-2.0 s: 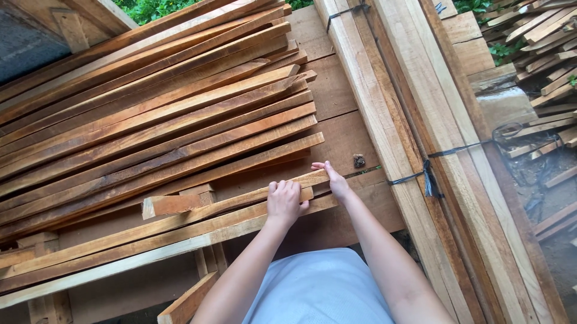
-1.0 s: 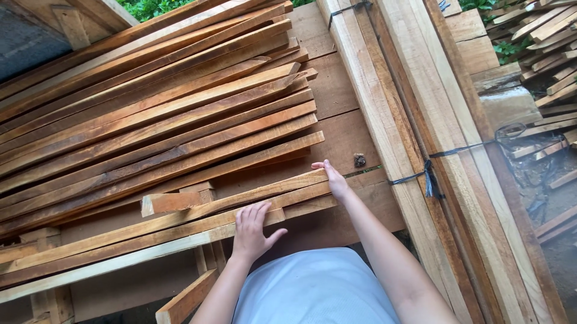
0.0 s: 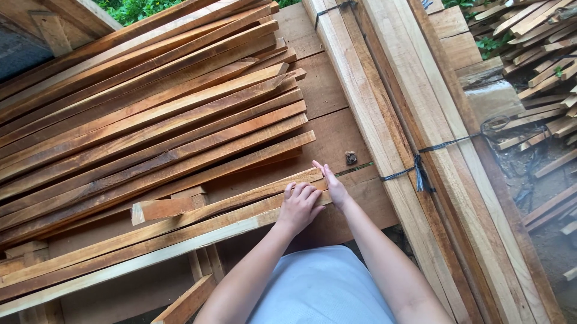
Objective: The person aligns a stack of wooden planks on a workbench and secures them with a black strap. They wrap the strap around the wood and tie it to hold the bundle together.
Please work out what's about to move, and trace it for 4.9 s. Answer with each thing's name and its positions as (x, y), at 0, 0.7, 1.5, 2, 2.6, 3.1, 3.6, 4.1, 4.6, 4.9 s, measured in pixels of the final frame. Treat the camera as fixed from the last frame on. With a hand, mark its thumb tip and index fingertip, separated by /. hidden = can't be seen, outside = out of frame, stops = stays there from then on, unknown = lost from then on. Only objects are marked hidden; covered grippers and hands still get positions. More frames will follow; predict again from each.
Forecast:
bundle of long wooden planks: (162, 241) (166, 240) (159, 244) (158, 244) (151, 249) (103, 263) (102, 263) (97, 265) (91, 261) (89, 267)
left hand: (322, 209)/(320, 193) (295, 224)/(278, 180) (293, 224)/(280, 178) (293, 222)/(281, 176) (273, 224)/(265, 187) (169, 264)/(141, 222) (159, 267)/(136, 230) (120, 284)/(98, 251) (52, 284)/(88, 279) (27, 275)/(71, 275)
right hand: (328, 164)/(313, 160) (320, 173)/(310, 164) (319, 160)/(304, 162) (322, 162)/(307, 165) (282, 185)/(281, 178) (218, 244)/(220, 198) (209, 239)/(217, 209) (115, 295)/(107, 248) (128, 259)/(152, 261) (149, 245)/(156, 243)

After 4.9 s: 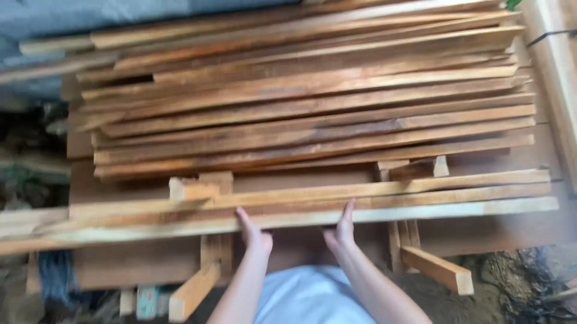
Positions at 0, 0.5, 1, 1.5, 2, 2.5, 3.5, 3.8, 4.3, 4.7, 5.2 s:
bundle of long wooden planks: (279, 209) (276, 208) (255, 214) (262, 219) (268, 217) (278, 203) (275, 199) (275, 198) (282, 199) (280, 198) (290, 193)
left hand: (233, 202)/(243, 213) (229, 202)/(248, 212) (232, 206)/(249, 210) (237, 215)/(250, 214) (241, 205)/(254, 215) (302, 212)/(259, 198) (284, 227)/(284, 184) (282, 226)/(285, 183) (283, 226)/(285, 184) (267, 213)/(263, 199) (119, 246)/(116, 232)
right hand: (358, 200)/(337, 199) (279, 194)/(286, 179) (278, 200)/(293, 190) (280, 206)/(291, 200) (279, 205)/(295, 194) (301, 216)/(301, 181) (316, 227)/(314, 182) (316, 226)/(314, 181) (316, 226)/(312, 182) (261, 226)/(261, 216) (100, 262)/(108, 242)

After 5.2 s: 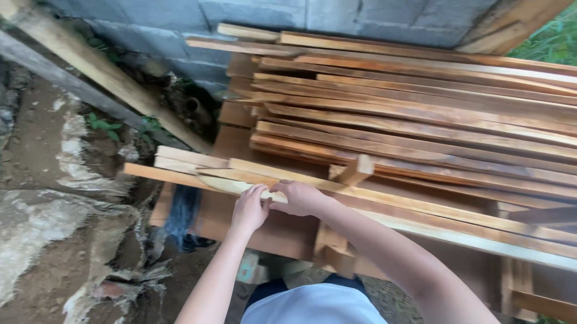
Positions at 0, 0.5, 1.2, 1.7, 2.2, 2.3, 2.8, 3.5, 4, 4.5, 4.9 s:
black strap: hidden hidden (209, 214) (246, 223) (340, 217) (343, 215) (333, 221) (327, 212) (302, 193) (314, 176) (324, 188)
left hand: (269, 201)/(268, 189) (179, 207)/(179, 204) (192, 200)/(194, 199) (225, 211)/(232, 207) (272, 216)/(278, 213) (282, 213)/(288, 210) (282, 204)/(294, 196) (310, 225)/(318, 232) (320, 207)/(314, 219) (327, 173)/(319, 185) (321, 204)/(319, 199)
right hand: (272, 206)/(274, 192) (205, 202)/(209, 197) (212, 204)/(220, 202) (244, 203)/(240, 208) (304, 161)/(304, 158) (306, 161)/(306, 157) (285, 159)/(303, 165) (336, 202)/(333, 196) (320, 169)/(318, 165) (322, 190)/(324, 193) (323, 178)/(328, 190)

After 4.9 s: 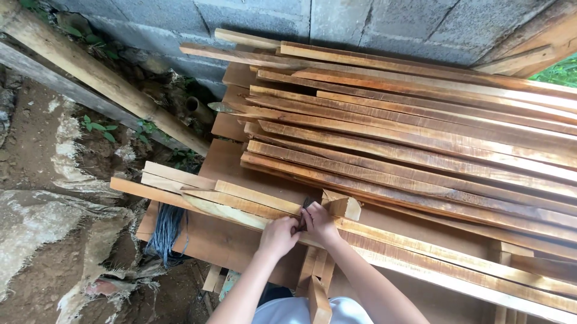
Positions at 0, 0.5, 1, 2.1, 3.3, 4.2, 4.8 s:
black strap: (302, 219) (292, 209) (296, 203) (296, 209) (300, 214) (299, 213) (294, 220)
left hand: (298, 235)/(297, 229) (289, 223)/(288, 217) (292, 204)/(296, 206) (297, 204)/(300, 212) (298, 232)/(299, 232) (299, 218)/(295, 219) (285, 215)/(289, 222)
right hand: (302, 209)/(306, 222) (291, 219)/(296, 216) (294, 206)/(296, 196) (306, 205)/(301, 197) (309, 184)/(304, 194) (304, 208)/(297, 204) (305, 209)/(299, 201)

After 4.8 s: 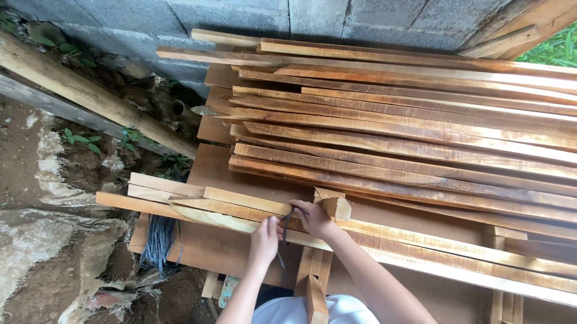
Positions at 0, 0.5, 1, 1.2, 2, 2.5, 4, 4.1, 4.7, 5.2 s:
black strap: (286, 223) (287, 218) (290, 215) (289, 214) (295, 200) (292, 209) (291, 205) (289, 207) (290, 209) (291, 202)
left hand: (276, 220)/(282, 226) (286, 187)/(292, 191) (279, 209)/(283, 227) (285, 233)/(284, 247) (287, 210)/(287, 218) (291, 211)/(293, 222) (289, 211)/(292, 222) (289, 211)/(292, 223) (276, 170)/(281, 183) (292, 158)/(292, 171)
right hand: (297, 211)/(290, 203) (296, 213)/(290, 207) (296, 195)/(293, 204) (294, 190)/(296, 198) (296, 180)/(291, 186) (292, 193)/(295, 197) (293, 196)/(290, 198) (290, 203)/(289, 201) (295, 188)/(302, 185) (289, 194)/(286, 197)

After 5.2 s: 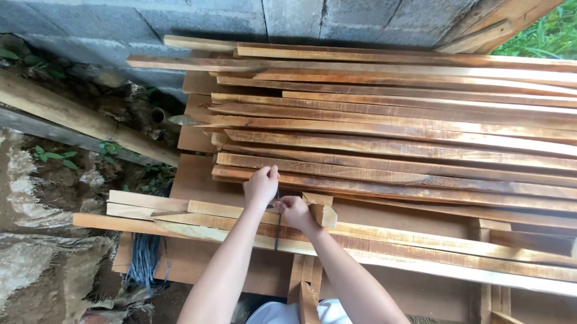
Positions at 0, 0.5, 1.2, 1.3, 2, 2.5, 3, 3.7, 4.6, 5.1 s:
left hand: (276, 168)/(278, 181) (272, 210)/(272, 210) (275, 211)/(276, 210) (276, 211)/(275, 210) (268, 210)/(271, 209) (279, 190)/(276, 191) (283, 194)/(288, 204) (272, 188)/(276, 202) (277, 194)/(272, 198) (279, 212)/(275, 211)
right hand: (277, 204)/(274, 207) (278, 202)/(275, 207) (284, 211)/(279, 209) (285, 212)/(283, 211) (286, 218)/(280, 216) (283, 226)/(286, 225) (284, 221)/(287, 222) (275, 233)/(282, 231) (278, 208)/(279, 206) (272, 206)/(275, 211)

